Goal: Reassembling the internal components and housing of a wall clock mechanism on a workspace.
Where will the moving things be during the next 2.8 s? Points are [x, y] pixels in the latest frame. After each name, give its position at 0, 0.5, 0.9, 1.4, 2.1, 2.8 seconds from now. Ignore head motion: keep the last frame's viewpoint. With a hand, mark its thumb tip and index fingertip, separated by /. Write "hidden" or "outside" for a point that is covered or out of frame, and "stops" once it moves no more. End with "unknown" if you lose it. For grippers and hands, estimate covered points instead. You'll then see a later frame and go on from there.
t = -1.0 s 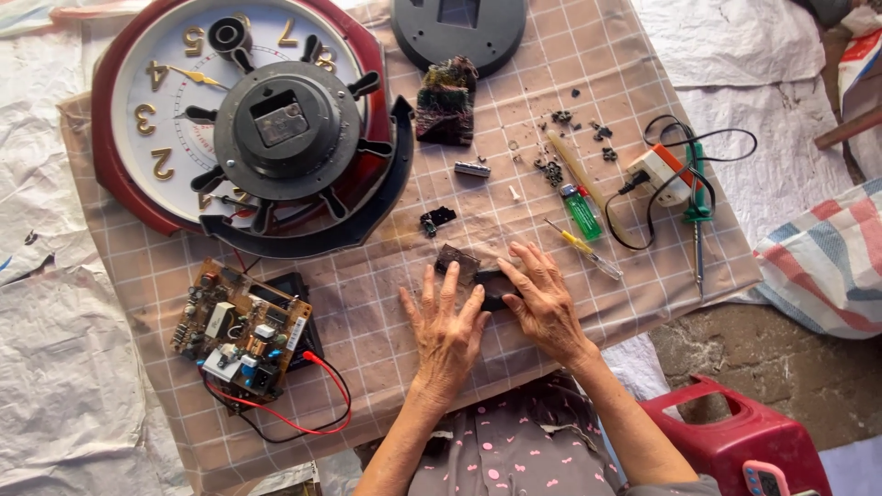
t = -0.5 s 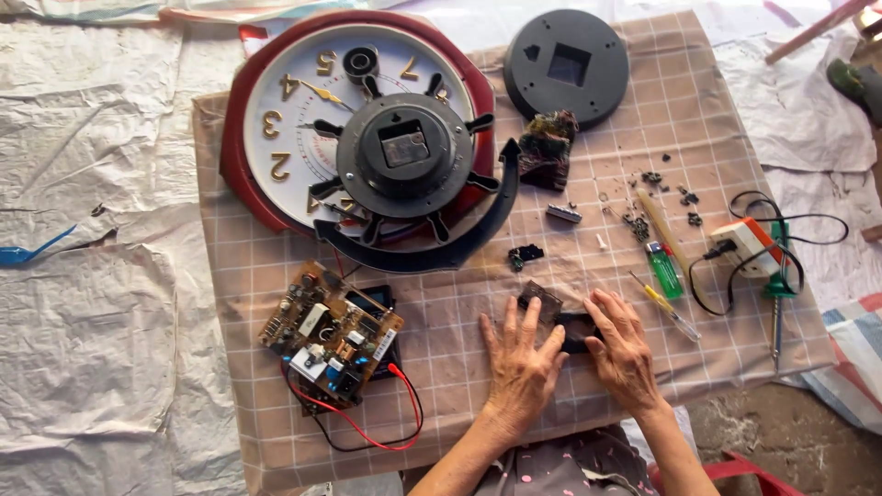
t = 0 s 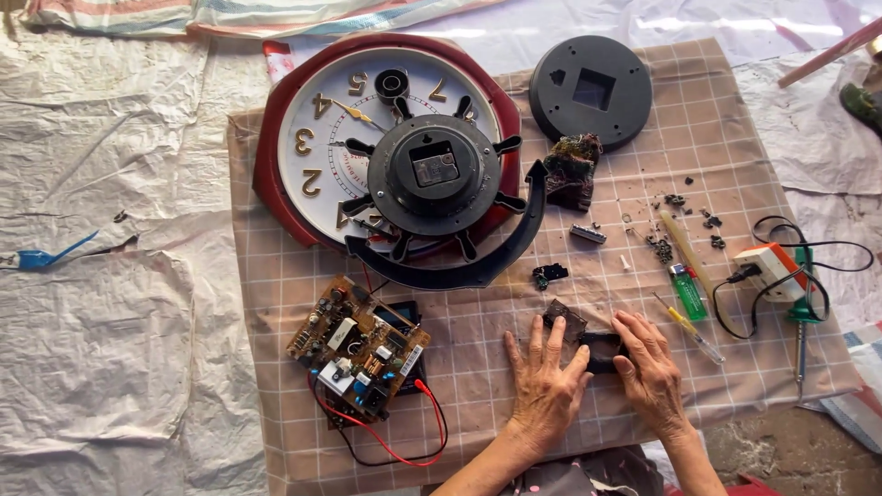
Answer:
left hand: [588, 374]/[588, 347] [587, 380]/[590, 354] [593, 378]/[591, 353] [596, 375]/[596, 351] [593, 375]/[589, 351] [529, 323]/[530, 300]
right hand: [617, 359]/[615, 321] [601, 380]/[603, 333] [607, 382]/[605, 332] [609, 374]/[607, 331] [604, 376]/[613, 327] [613, 376]/[620, 327]

